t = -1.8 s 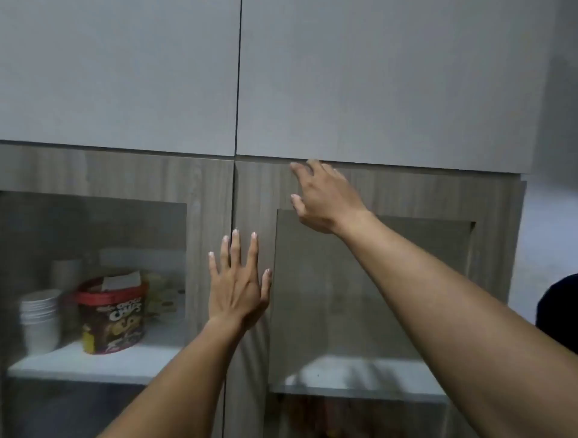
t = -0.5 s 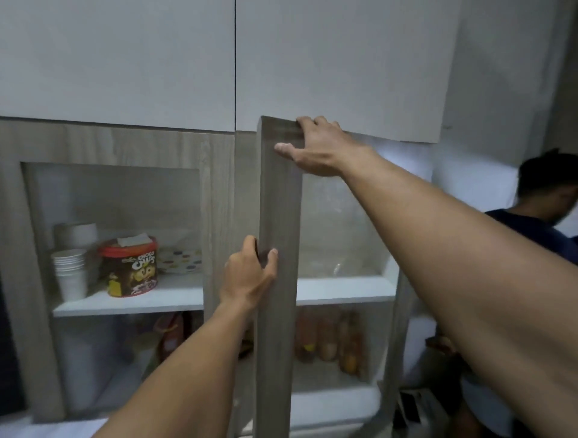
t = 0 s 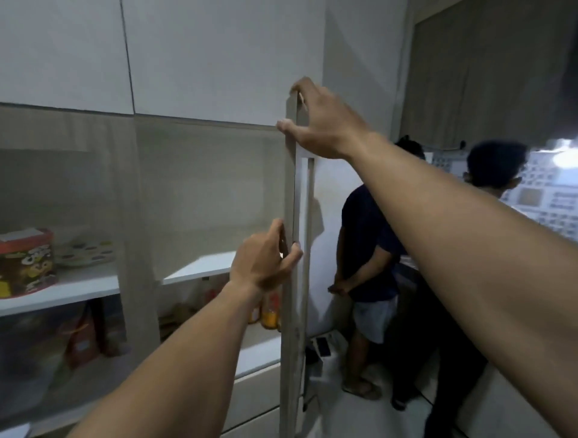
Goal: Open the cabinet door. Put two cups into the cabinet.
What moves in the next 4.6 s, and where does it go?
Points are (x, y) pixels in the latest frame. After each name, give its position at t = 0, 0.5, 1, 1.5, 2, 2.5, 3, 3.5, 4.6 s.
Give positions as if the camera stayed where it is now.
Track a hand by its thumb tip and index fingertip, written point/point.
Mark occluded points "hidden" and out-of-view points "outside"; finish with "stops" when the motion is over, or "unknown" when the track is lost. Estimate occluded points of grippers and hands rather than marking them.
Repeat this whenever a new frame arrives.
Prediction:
wooden cabinet door with glass panel: (298, 280) (352, 286) (372, 269) (374, 260) (353, 241) stops
left hand: (297, 242)/(282, 239) (451, 245)/(405, 202) (506, 235)/(458, 197) (514, 226)/(467, 195) (409, 176)/(395, 156) (254, 186)/(236, 161) (34, 252)/outside outside outside
right hand: (279, 121)/(293, 96) (454, 131)/(447, 114) (515, 147)/(509, 113) (523, 150)/(516, 119) (435, 145)/(430, 124) (285, 173)/(281, 149) (95, 222)/(89, 194) outside outside

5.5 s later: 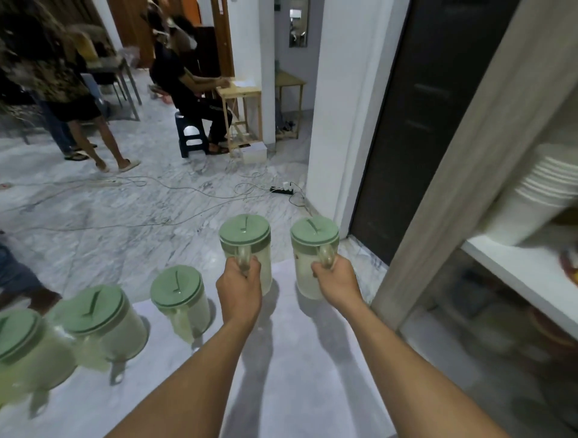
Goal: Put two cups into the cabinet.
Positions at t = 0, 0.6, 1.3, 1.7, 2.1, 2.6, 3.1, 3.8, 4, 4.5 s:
clear pitcher with green lid: (315, 256) (408, 334) hidden hidden hidden hidden hidden hidden hidden hidden
clear pitcher with green lid: (247, 254) (195, 254) hidden hidden hidden hidden hidden hidden hidden hidden
left hand: (250, 256)/(249, 269) (234, 227)/(244, 248) unknown
right hand: (314, 266)/(317, 273) (424, 303)/(414, 314) unknown

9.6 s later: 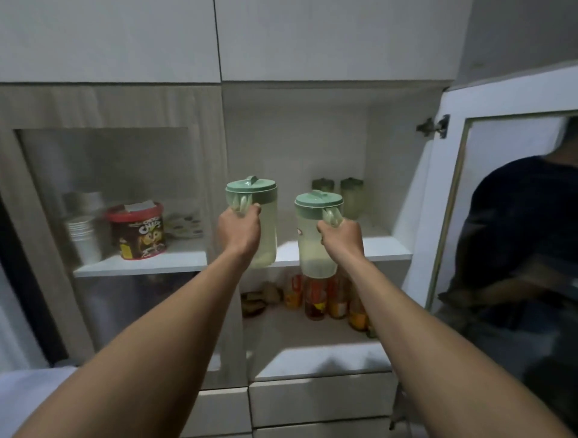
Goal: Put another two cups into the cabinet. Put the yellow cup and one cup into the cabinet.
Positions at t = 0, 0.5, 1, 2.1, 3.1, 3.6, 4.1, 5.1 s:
clear pitcher with green lid: (318, 233) (351, 211) (325, 204) (302, 198) stops
clear pitcher with green lid: (253, 221) (295, 205) (283, 207) (275, 200) stops
left hand: (256, 203)/(255, 208) (301, 189)/(300, 193) (286, 192)/(286, 195) (282, 193)/(279, 195) (295, 188)/(277, 180) (291, 175)/(278, 161) (200, 195)/(182, 184) unknown
right hand: (321, 225)/(320, 232) (352, 204)/(351, 210) (325, 196)/(325, 198) (300, 195)/(304, 197) (310, 192)/(314, 190) (300, 177)/(308, 167) (226, 190)/(231, 173) outside

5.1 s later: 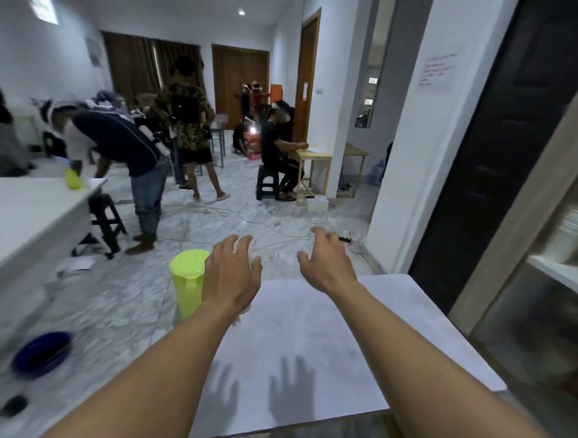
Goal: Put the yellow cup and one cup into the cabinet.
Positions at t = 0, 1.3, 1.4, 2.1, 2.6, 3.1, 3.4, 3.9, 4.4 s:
clear pitcher with green lid: hidden (235, 281) (234, 282) (248, 255) (336, 239) outside hidden hidden hidden
yellow pitcher: (190, 283) (191, 276) (191, 276) (195, 248) (266, 217) (475, 250) outside hidden hidden
left hand: (256, 258)/(248, 239) (189, 285)/(197, 294) (188, 284)/(195, 293) (197, 239)/(194, 251) (272, 193)/(266, 211) (491, 199)/(475, 228) outside unknown
right hand: (303, 250)/(315, 229) (228, 286)/(233, 291) (228, 284)/(233, 288) (248, 250)/(248, 255) (344, 224)/(341, 236) outside unknown

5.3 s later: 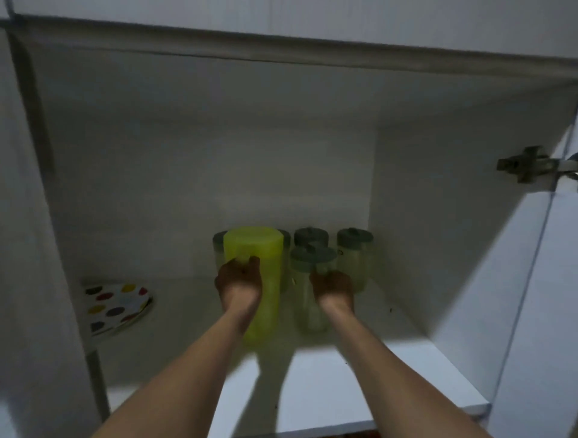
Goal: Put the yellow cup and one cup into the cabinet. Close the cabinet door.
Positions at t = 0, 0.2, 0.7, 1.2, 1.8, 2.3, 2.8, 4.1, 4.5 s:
clear pitcher with green lid: (313, 287) (311, 282) (304, 280) stops
yellow pitcher: (254, 281) (253, 279) (254, 276) (264, 269) stops
left hand: (250, 255)/(252, 277) (254, 255)/(255, 273) (257, 256)/(250, 270) (269, 239)/(244, 234) (434, 211)/(411, 186) unknown
right hand: (314, 272)/(312, 289) (309, 273)/(309, 287) (300, 279)/(307, 284) (311, 280)/(344, 258) (529, 269)/(536, 228) unknown

